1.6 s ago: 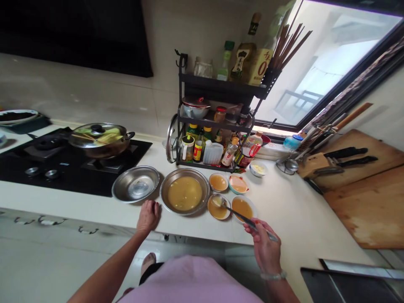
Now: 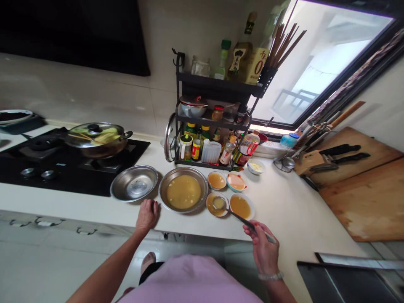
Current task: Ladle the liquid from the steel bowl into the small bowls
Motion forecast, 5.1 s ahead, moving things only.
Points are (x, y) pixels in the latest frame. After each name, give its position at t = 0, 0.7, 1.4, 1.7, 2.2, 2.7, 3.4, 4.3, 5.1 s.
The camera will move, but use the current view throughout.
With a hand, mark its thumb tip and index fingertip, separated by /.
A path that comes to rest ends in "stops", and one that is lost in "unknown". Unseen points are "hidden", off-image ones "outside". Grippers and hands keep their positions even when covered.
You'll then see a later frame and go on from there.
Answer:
steel ladle: (240, 218) (214, 200) (235, 219) (238, 217) (236, 210) (215, 199) (233, 219) (219, 202) (231, 219)
right hand: (254, 222)/(252, 222) (223, 215)/(218, 210) (244, 223)/(241, 222) (252, 220)/(250, 220) (251, 212)/(249, 213) (223, 217)/(216, 211) (243, 225)/(240, 223) (230, 206)/(226, 205) (239, 233)/(232, 227)

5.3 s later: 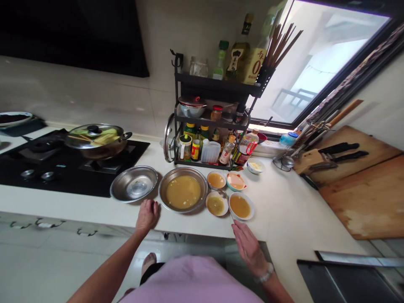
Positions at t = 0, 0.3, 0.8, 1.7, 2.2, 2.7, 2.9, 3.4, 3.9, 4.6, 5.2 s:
steel ladle: (230, 211) (228, 219) (237, 219) (210, 203) (230, 215) (239, 216) (240, 213) (226, 202) (218, 201) (236, 217) (234, 209)
right hand: (238, 236)/(229, 227) (239, 242)/(227, 232) (248, 222)/(245, 222) (219, 215)/(213, 211) (238, 231)/(232, 226) (251, 218)/(249, 219) (253, 216)/(252, 216) (241, 204)/(238, 205) (229, 220)/(221, 214) (248, 220)/(246, 219) (248, 212)/(246, 212)

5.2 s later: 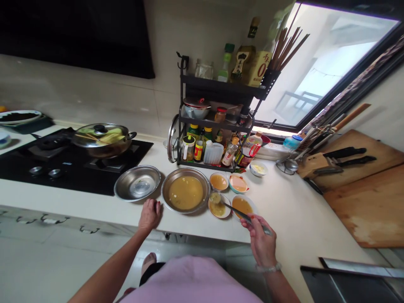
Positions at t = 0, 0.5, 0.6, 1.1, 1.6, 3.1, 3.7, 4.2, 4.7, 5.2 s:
steel ladle: (237, 211) (213, 201) (218, 202) (235, 222) (240, 218) (235, 220) (240, 220) (230, 209) (225, 206) (234, 222)
right hand: (252, 214)/(249, 215) (222, 220)/(214, 215) (228, 223)/(220, 216) (244, 228)/(241, 226) (253, 222)/(252, 222) (241, 233)/(237, 229) (253, 224)/(250, 223) (244, 212)/(242, 212) (233, 225)/(226, 218) (242, 230)/(239, 227)

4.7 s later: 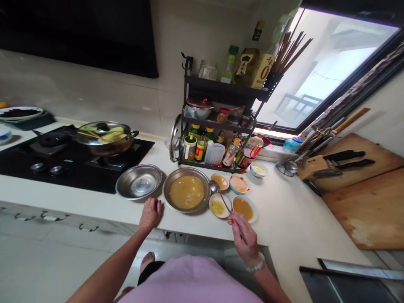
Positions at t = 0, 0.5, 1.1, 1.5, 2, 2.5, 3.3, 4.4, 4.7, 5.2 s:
steel ladle: (227, 206) (235, 222) (240, 217) (224, 206) (233, 213) (238, 222) (223, 201) (241, 224) (242, 227) (245, 235)
left hand: (159, 201)/(159, 204) (160, 202)/(159, 204) (160, 201)/(159, 204) (160, 202)/(160, 204) (159, 201)/(159, 204) (159, 202)/(159, 204) (157, 202)/(156, 204) (217, 209)/(211, 201) (218, 212)/(210, 201) (217, 216)/(211, 203)
right hand: (235, 224)/(228, 218) (243, 230)/(240, 227) (254, 221)/(252, 221) (237, 209)/(233, 209) (241, 227)/(235, 222) (251, 225)/(247, 225) (234, 203)/(230, 204) (251, 241)/(244, 235) (254, 247)/(245, 240) (259, 244)/(254, 241)

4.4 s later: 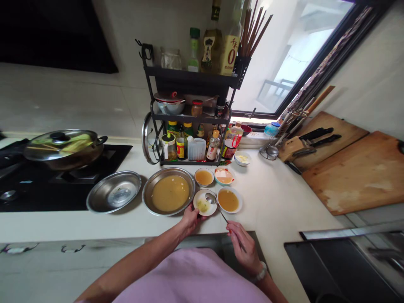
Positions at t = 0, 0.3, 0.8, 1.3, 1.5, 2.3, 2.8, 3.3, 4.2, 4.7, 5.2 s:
steel ladle: (223, 217) (224, 220) (229, 227) (232, 218) (231, 214) (195, 204) (242, 212) (250, 217) (199, 203) (240, 214) (246, 217)
left hand: (203, 205)/(197, 198) (203, 208)/(196, 198) (203, 212)/(196, 200) (202, 210)/(196, 203) (202, 208)/(196, 202) (155, 217)/(162, 220) (139, 206)/(142, 204) (145, 212)/(147, 209) (147, 213)/(150, 211) stops
right hand: (233, 233)/(225, 228) (236, 238)/(227, 233) (241, 233)/(237, 231) (248, 222)/(246, 221) (246, 215)/(244, 216) (206, 217)/(197, 213) (251, 221)/(247, 218) (265, 219)/(263, 221) (210, 210)/(205, 207) (246, 227)/(241, 221) (256, 219)/(253, 219)

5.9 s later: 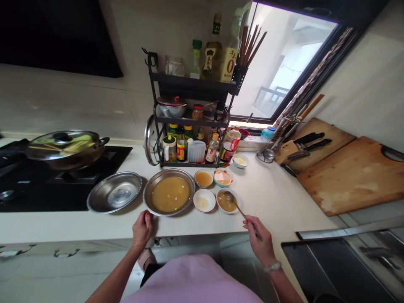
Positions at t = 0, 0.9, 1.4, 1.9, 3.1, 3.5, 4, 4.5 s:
steel ladle: (242, 214) (251, 214) (231, 205) (204, 201) (251, 213) (246, 210) (203, 197) (231, 204)
right hand: (247, 222)/(244, 219) (265, 216)/(263, 217) (244, 206)/(242, 207) (216, 219)/(207, 215) (262, 215)/(262, 215) (260, 211)/(260, 213) (215, 201)/(210, 201) (239, 218)/(232, 213)

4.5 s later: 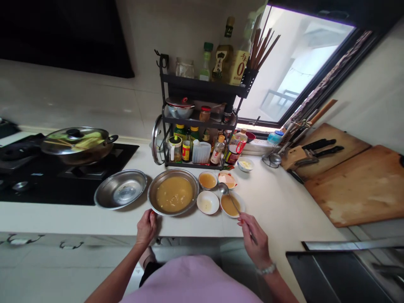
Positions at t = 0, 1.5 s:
steel ladle: (237, 209) (251, 217)
right hand: (244, 224)/(237, 217) (265, 218)/(265, 219)

